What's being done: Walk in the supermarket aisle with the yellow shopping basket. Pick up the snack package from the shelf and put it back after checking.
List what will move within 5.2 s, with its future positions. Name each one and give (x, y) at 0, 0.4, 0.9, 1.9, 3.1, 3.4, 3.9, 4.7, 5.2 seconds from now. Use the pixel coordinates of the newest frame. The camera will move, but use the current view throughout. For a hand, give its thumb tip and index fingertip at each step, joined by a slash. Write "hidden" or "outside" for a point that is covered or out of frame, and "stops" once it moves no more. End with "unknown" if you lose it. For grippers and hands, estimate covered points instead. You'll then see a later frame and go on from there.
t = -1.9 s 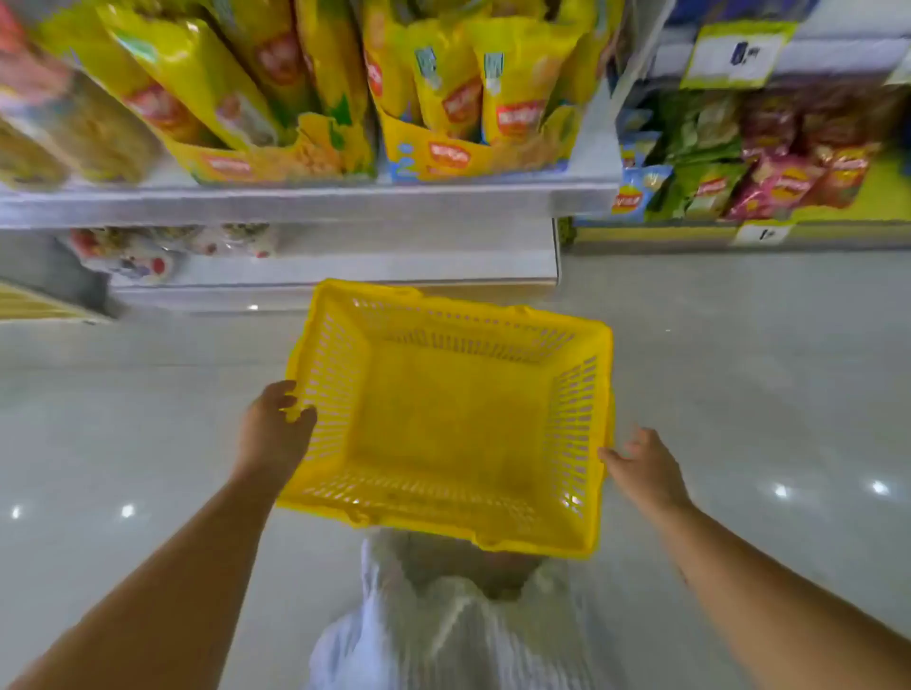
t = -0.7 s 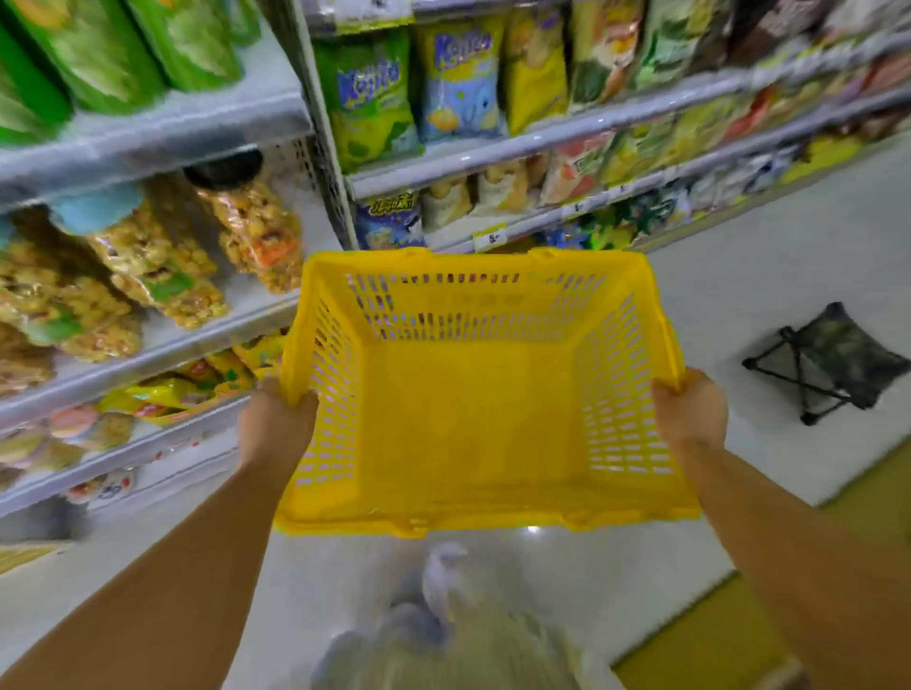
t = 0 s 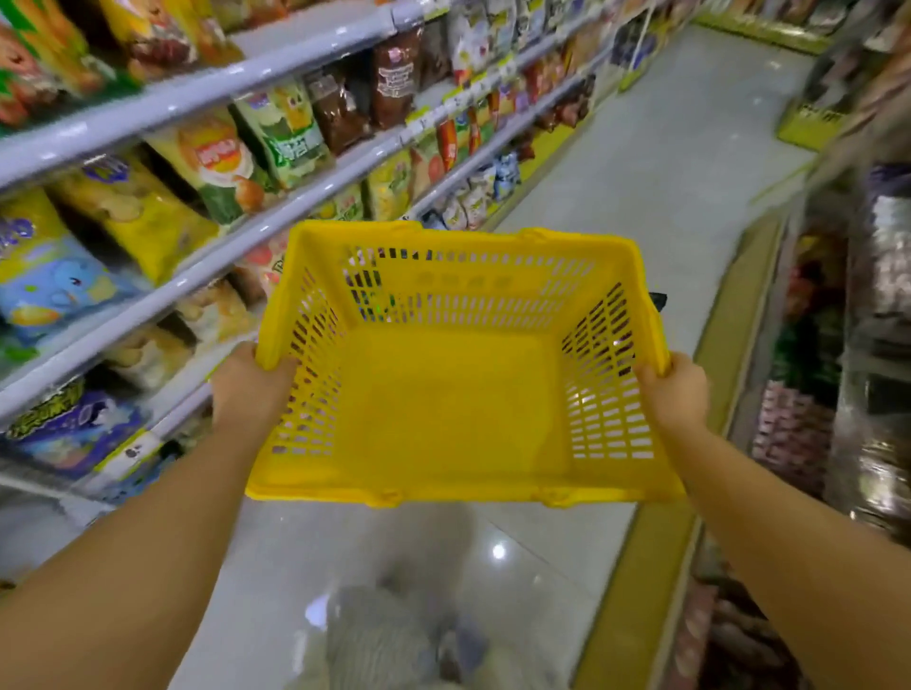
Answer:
yellow shopping basket: (458, 370) (560, 255) (678, 168) (712, 79) (688, 188) (679, 221) (682, 240) (687, 234) (705, 222)
left hand: (289, 357)/(269, 362) (437, 213)/(419, 213) (578, 132)/(570, 134) (643, 47)/(633, 51) (646, 160)/(639, 161) (640, 195)/(635, 196) (644, 213)/(637, 213) (692, 207)/(694, 200) (802, 187)/(808, 186)
right hand: (641, 365)/(648, 372) (716, 282)/(724, 290) (817, 192)/(822, 202) (811, 98)/(817, 108) (751, 202)/(754, 208) (737, 236)/(742, 240) (737, 263)/(754, 257) (748, 235)/(757, 232) (813, 190)/(816, 187)

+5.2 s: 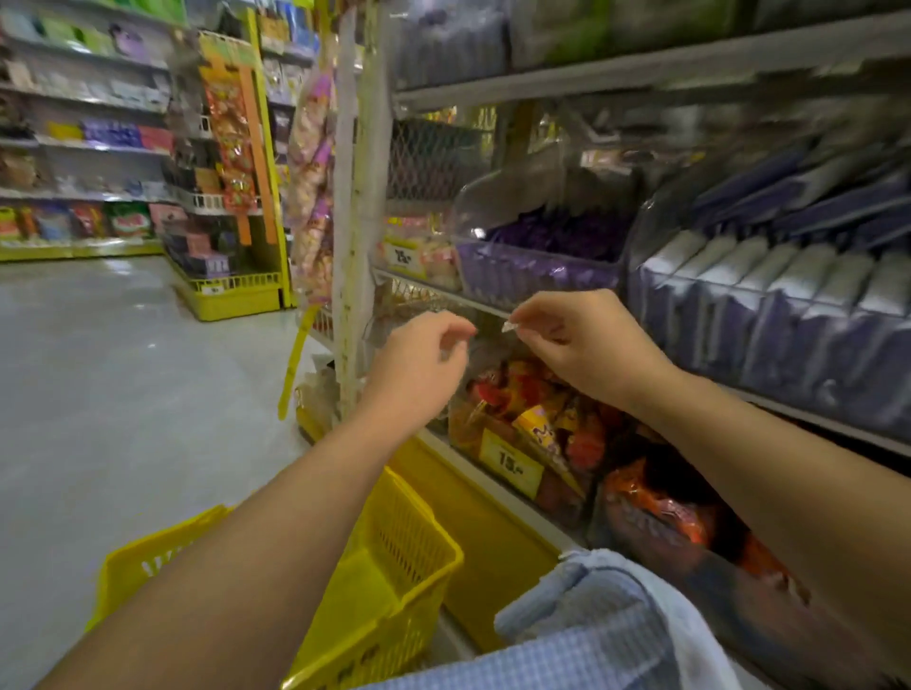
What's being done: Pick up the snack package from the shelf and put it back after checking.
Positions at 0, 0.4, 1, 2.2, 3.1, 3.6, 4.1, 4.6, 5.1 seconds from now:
white and purple seaweed roll packet: (659, 292) (659, 292) (652, 303) (701, 163) (383, 339) (353, 416) (407, 423) (451, 432) (471, 438)
left hand: (462, 342)/(479, 332) (613, 272)/(631, 238) (623, 287)/(647, 252) (633, 231)/(641, 197) (369, 344)/(372, 319) (336, 429)/(346, 406) (399, 408)/(407, 387) (443, 384)/(457, 390) (433, 372)/(461, 386)
right hand: (521, 330)/(508, 321) (680, 245)/(661, 245) (659, 269)/(646, 257) (724, 80)/(728, 93) (385, 308)/(386, 303) (363, 401)/(351, 395) (425, 392)/(415, 382) (480, 389)/(463, 390) (486, 429)/(469, 436)

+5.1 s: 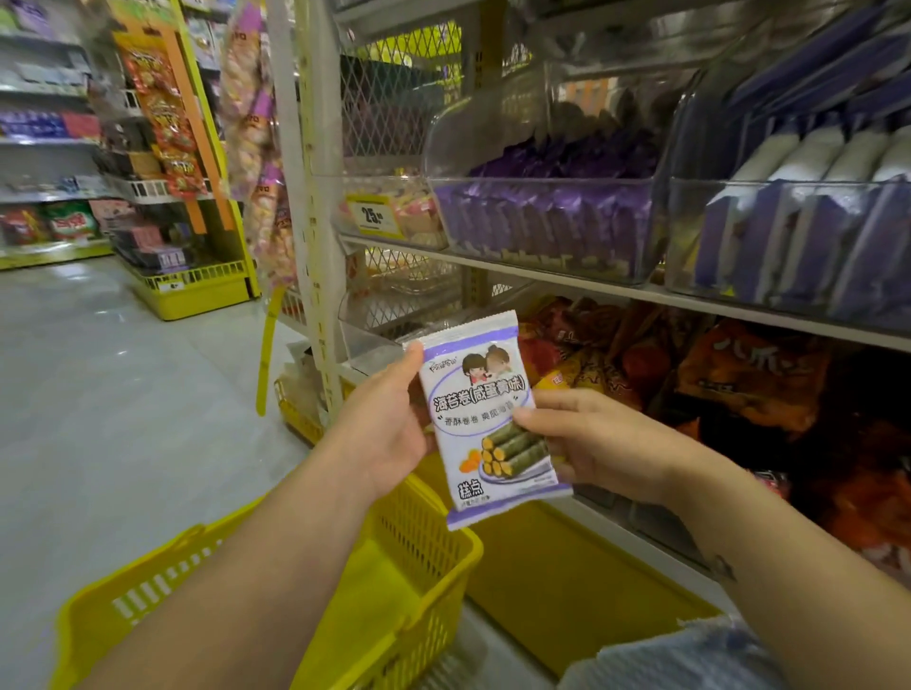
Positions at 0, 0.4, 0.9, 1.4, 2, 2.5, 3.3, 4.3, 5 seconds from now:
white and purple seaweed roll packet: (487, 420) (489, 406) (449, 407) (491, 421) (460, 404) (468, 411) (458, 416) (478, 389) (719, 144)
left hand: (428, 344)/(464, 357) (472, 431)/(487, 426) (487, 404)/(488, 387) (467, 418)/(456, 351) (424, 392)/(407, 360) (458, 395)/(423, 343) (431, 409)/(426, 366) (493, 390)/(444, 332) (650, 176)/(677, 163)
right hand: (505, 407)/(482, 418) (508, 408)/(483, 422) (488, 404)/(462, 384) (511, 372)/(509, 338) (492, 458)/(476, 366) (472, 432)/(460, 378) (460, 458)/(441, 389) (494, 404)/(479, 382) (754, 207)/(709, 155)

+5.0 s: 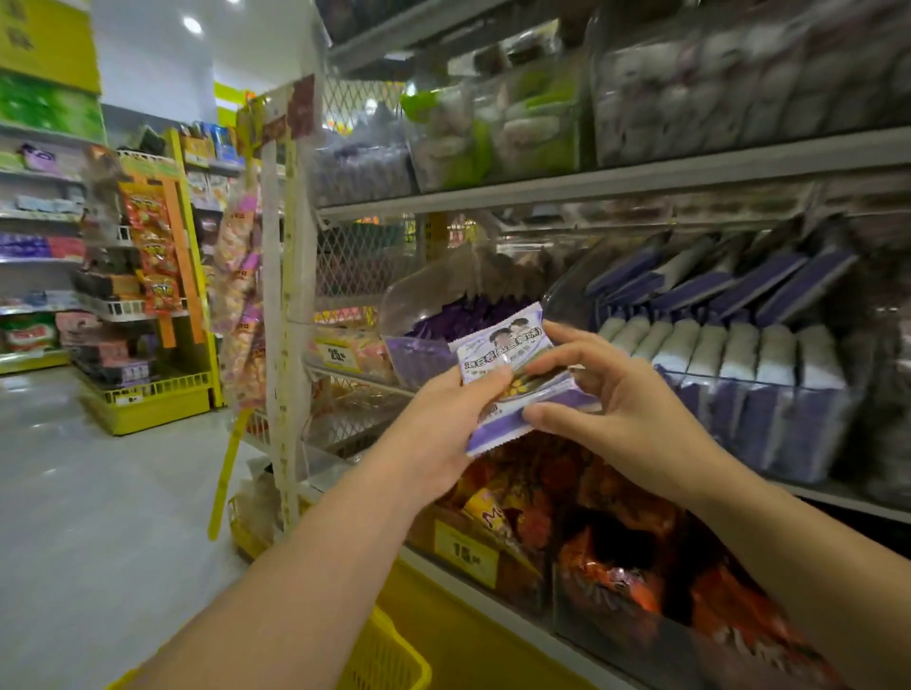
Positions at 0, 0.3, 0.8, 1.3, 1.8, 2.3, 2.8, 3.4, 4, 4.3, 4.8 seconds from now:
white and purple seaweed roll packet: (515, 378) (630, 287) (575, 320) (567, 346) (576, 364) (566, 376) stops
white and purple seaweed roll packet: (605, 339) (605, 339) (605, 339) (605, 339) (605, 339) (605, 339) (583, 381) (598, 281) (549, 359) (441, 452) (427, 541)
left hand: (508, 369)/(527, 358) (542, 316)/(542, 301) (545, 354)/(554, 303) (544, 363)/(562, 315) (558, 373)/(582, 335) (540, 378)/(574, 346) (537, 381)/(569, 346) (546, 335)/(561, 300) (485, 377)/(500, 373) (427, 453)/(445, 443) (429, 557)/(423, 525)
right hand: (527, 417)/(518, 378) (628, 288)/(633, 280) (550, 311)/(561, 293) (556, 335)/(562, 310) (579, 351)/(563, 356) (570, 365)/(557, 371) (571, 364)/(564, 374) (608, 234)/(596, 238) (525, 396)/(528, 402) (450, 510)/(434, 438) (437, 485)/(422, 495)

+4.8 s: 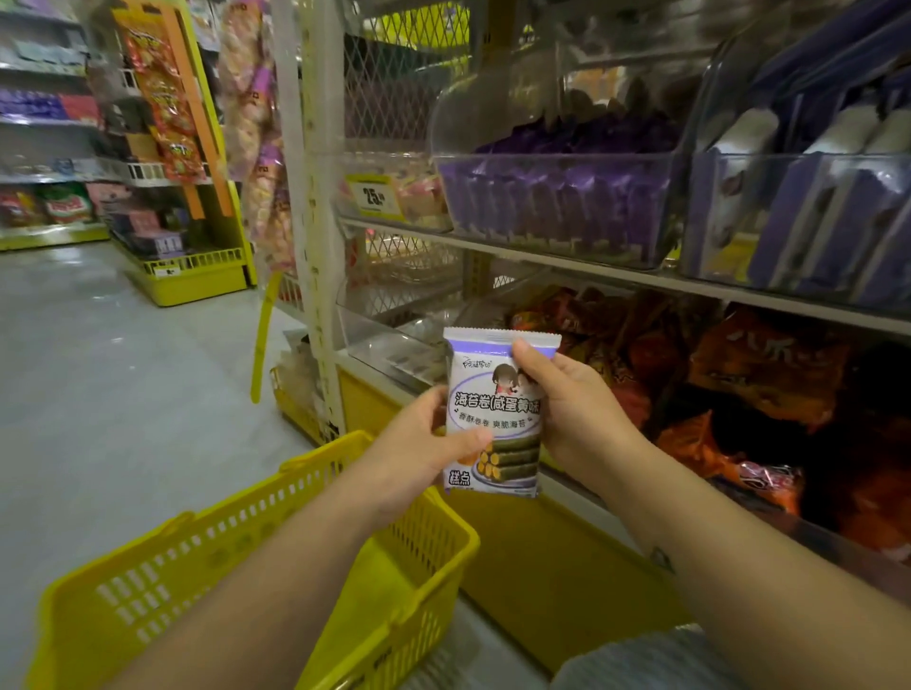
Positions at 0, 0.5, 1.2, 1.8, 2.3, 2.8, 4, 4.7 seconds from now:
white and purple seaweed roll packet: (497, 413) (511, 440) (505, 392) (505, 405) (492, 378) (485, 390) (478, 383) (494, 393)
left hand: (495, 432)/(485, 397) (479, 373)/(494, 377) (463, 398)/(482, 389) (465, 412)/(474, 402) (500, 392)/(466, 340) (499, 434)/(502, 380) (468, 431)/(412, 338) (487, 436)/(470, 344)
right hand: (511, 347)/(487, 360) (526, 365)/(487, 382) (518, 384)/(481, 404) (525, 384)/(481, 402) (503, 382)/(468, 360) (493, 421)/(498, 362) (510, 430)/(489, 362) (491, 412)/(488, 363)

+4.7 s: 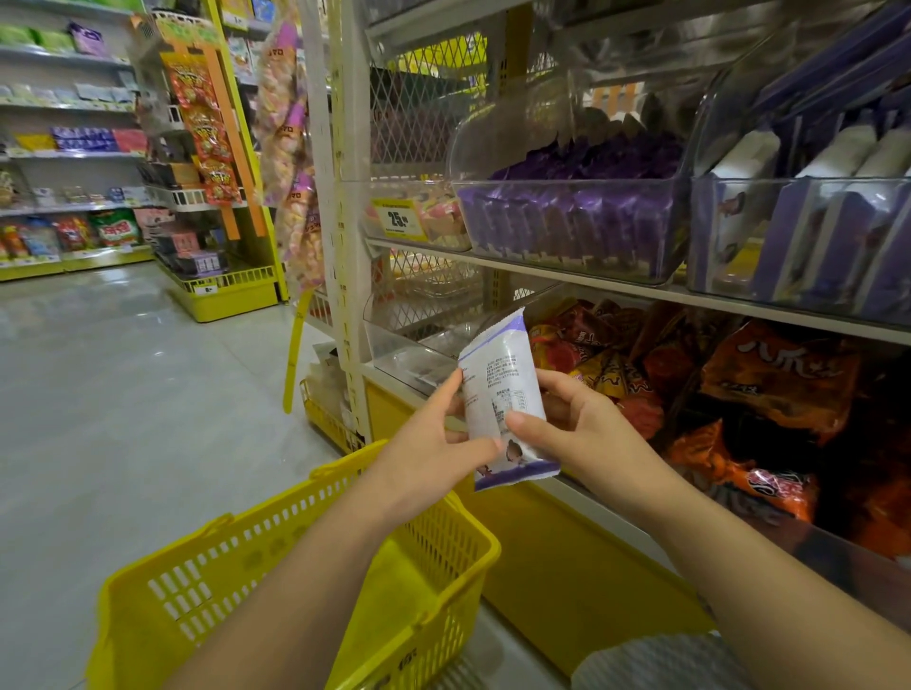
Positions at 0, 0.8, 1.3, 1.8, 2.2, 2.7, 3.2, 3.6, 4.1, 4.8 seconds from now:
white and purple seaweed roll packet: (505, 401) (485, 416) (506, 389) (539, 326) (847, 133) outside (816, 97) (785, 193) (836, 169) (836, 169)
white and purple seaweed roll packet: (803, 215) (803, 215) (803, 215) (803, 215) (803, 215) (803, 215) (803, 215) (803, 215) (803, 215) (827, 165)
left hand: (504, 443)/(487, 357) (445, 392)/(459, 388) (516, 410)/(500, 353) (500, 326)/(524, 298) (688, 192)/(734, 170) (706, 233)/(744, 160) (699, 242)/(762, 149) (708, 236)/(754, 143) (760, 212)/(815, 133) (735, 218)/(789, 165)
right hand: (506, 420)/(504, 374) (488, 445)/(478, 388) (513, 402)/(509, 384) (557, 391)/(561, 305) (816, 197)/(785, 125) outside (743, 117)/(751, 96) (734, 144)/(726, 140) (814, 170)/(769, 184) (820, 102)/(787, 107)

